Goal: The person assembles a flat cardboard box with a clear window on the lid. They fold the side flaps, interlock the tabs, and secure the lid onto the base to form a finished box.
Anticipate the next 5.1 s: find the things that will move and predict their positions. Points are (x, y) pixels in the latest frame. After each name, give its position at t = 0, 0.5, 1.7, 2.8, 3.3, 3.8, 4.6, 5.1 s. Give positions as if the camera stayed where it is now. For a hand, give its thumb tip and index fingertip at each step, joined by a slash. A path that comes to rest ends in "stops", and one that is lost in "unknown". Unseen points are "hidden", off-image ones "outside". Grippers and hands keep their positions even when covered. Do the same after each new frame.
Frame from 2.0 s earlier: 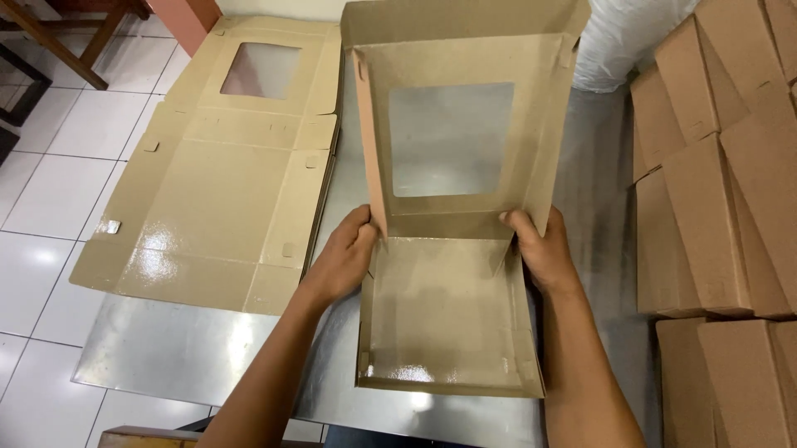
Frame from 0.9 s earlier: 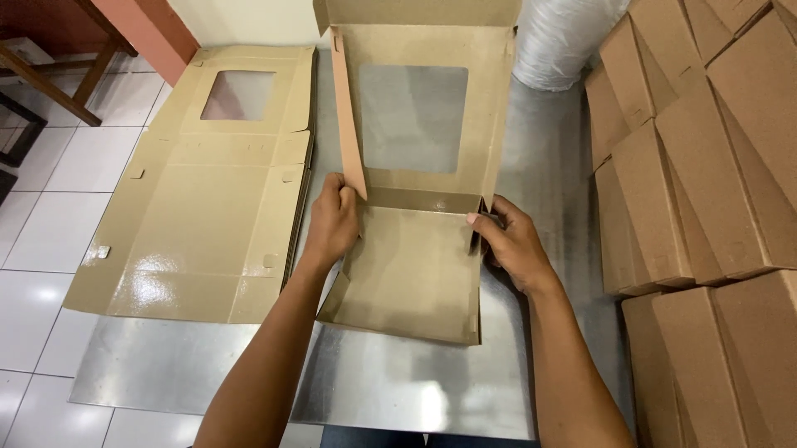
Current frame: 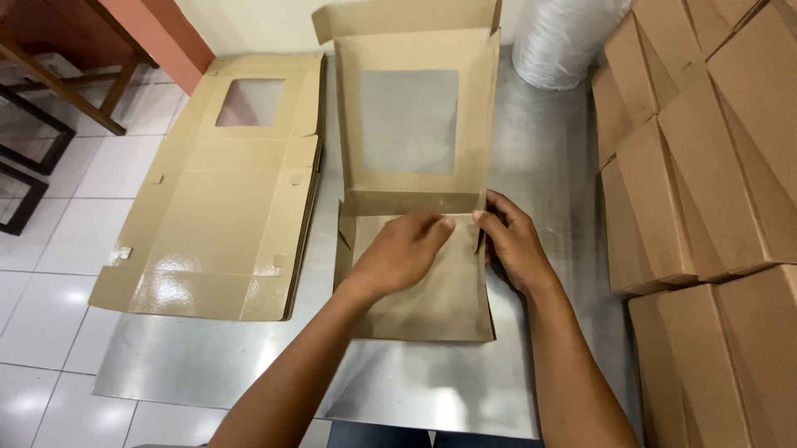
left hand: (455, 219)/(452, 226) (487, 199)/(478, 213) (475, 204)/(475, 219) (483, 205)/(482, 220) (481, 203)/(485, 214) (481, 212)/(485, 223) (475, 222)/(484, 232) (479, 229)/(483, 232)
right hand: (474, 212)/(469, 193) (470, 216)/(472, 192) (493, 217)/(492, 190) (492, 210)/(491, 198) (487, 211)/(487, 199) (487, 209)/(488, 196) (483, 208)/(485, 196) (481, 209)/(480, 207)

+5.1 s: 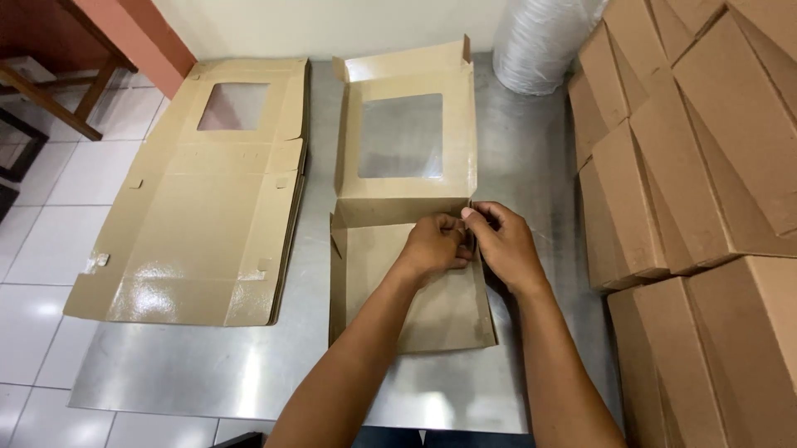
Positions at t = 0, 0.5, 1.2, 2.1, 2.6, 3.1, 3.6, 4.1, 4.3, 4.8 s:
brown cardboard box with clear window lid: (406, 207) (406, 208) (396, 210) (384, 222) (404, 203) (416, 206) (419, 206) (423, 206) stops
left hand: (462, 229)/(466, 231) (398, 237)/(403, 247) (329, 223)/(331, 220) (331, 248)/(325, 244) (360, 237)/(347, 229) (340, 236)/(357, 241) (351, 235)/(364, 238) (355, 238)/(366, 239) (358, 236)/(369, 237) (364, 237)/(374, 241)
right hand: (463, 208)/(462, 207) (474, 211)/(478, 238) (457, 227)/(472, 235) (330, 233)/(342, 240) (367, 216)/(367, 214) (364, 229)/(364, 225) (364, 226)/(364, 218) (368, 223)/(369, 215) (364, 224)/(366, 217) (373, 224)/(372, 218)

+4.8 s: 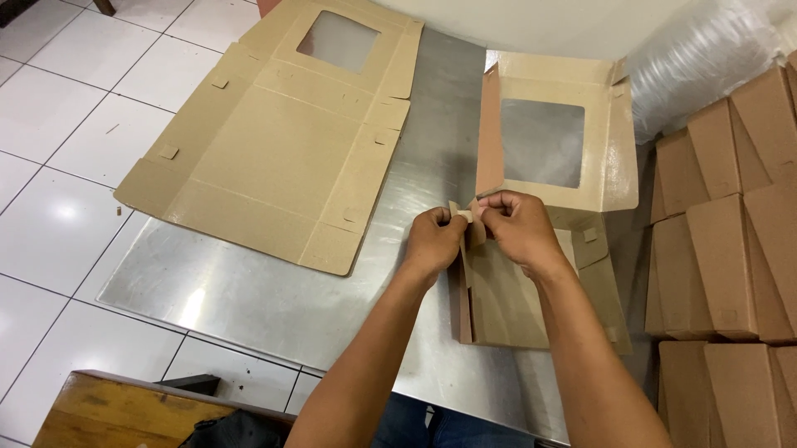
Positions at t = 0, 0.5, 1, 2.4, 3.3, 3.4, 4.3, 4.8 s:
brown cardboard box with clear window lid: (543, 212) (544, 214) (546, 215) (528, 218) (528, 226) (527, 226) (524, 237) (489, 313)
left hand: (460, 221)/(463, 227) (464, 223)/(468, 229) (471, 216)/(463, 225) (449, 221)/(443, 221) (445, 228)/(439, 227) (443, 228)/(438, 227) (470, 236)/(438, 236) (476, 213)/(433, 187)
right hand: (484, 212)/(479, 205) (478, 209)/(474, 214) (480, 219)/(475, 222) (508, 238)/(495, 240) (599, 256)/(591, 273) (596, 254)/(590, 269) (581, 264)/(581, 278) (550, 348)/(566, 384)

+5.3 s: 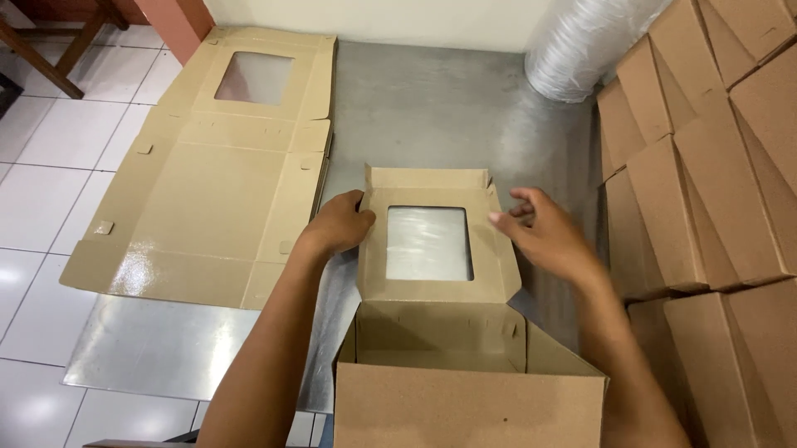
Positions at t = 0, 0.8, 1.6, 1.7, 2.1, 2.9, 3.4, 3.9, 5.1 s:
brown cardboard box with clear window lid: (438, 314) (414, 290) (413, 292) (415, 295) (416, 303) (416, 307) (415, 308) (411, 313) (415, 319)
left hand: (371, 218)/(365, 206) (354, 182)/(358, 160) (369, 187)/(364, 173) (374, 188)/(365, 180) (381, 183)/(374, 167) (478, 202)/(471, 213) (482, 195)/(471, 216) (472, 207)/(465, 212) (475, 212)/(470, 219)
right hand: (492, 215)/(514, 192) (491, 217)/(486, 186) (497, 227)/(501, 177) (499, 229)/(500, 171) (498, 234)/(479, 194) (489, 239)/(475, 203) (487, 230)/(479, 192) (489, 213)/(485, 191) (485, 212)/(489, 198)

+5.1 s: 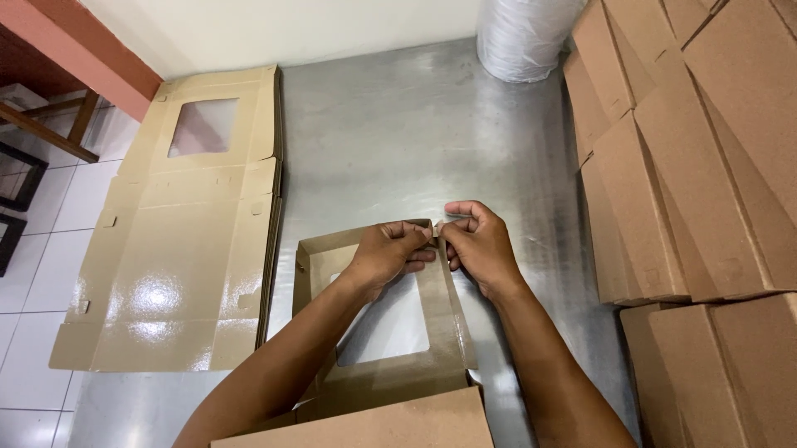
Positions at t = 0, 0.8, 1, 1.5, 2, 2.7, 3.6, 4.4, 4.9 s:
brown cardboard box with clear window lid: (380, 358) (383, 364) (381, 364) (382, 371) (382, 370) (384, 373) stops
left hand: (430, 231)/(429, 237) (425, 230)/(428, 236) (426, 233)/(430, 239) (424, 236)/(435, 248) (425, 234)/(433, 246) (429, 239)/(433, 252) (430, 243)/(431, 248) (430, 244)/(440, 250) (433, 244)/(437, 253)
right hand: (439, 230)/(446, 210) (436, 230)/(438, 213) (436, 230)/(436, 216) (436, 234)/(435, 219) (436, 234)/(439, 220) (432, 234)/(436, 223) (434, 234)/(437, 226) (428, 234)/(429, 230) (431, 237)/(430, 242)

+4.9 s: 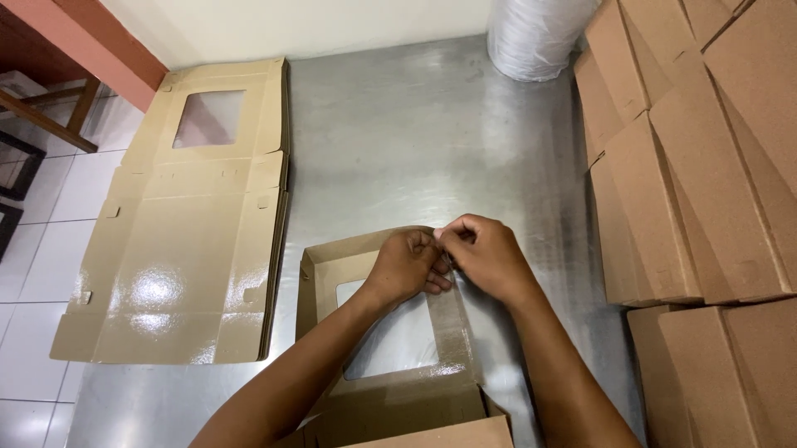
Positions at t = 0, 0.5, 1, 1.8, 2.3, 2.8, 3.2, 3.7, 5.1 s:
brown cardboard box with clear window lid: (390, 376) (400, 378) (433, 379) (419, 388) (416, 393) (416, 392) (416, 392) (417, 395) (433, 392)
left hand: (442, 242)/(446, 251) (349, 234)/(351, 231) (330, 281)/(328, 262) (331, 265)/(342, 267) (332, 267)/(346, 270) (333, 264)/(350, 267) (335, 265)/(351, 264) (335, 266)/(345, 267) (357, 258)/(358, 263)
right hand: (441, 234)/(439, 239) (450, 243)/(456, 252) (467, 245)/(483, 249) (348, 258)/(342, 257) (356, 261)/(350, 254) (356, 259)/(350, 250) (354, 259)/(350, 250) (362, 264)/(367, 259) (362, 257)/(364, 270)

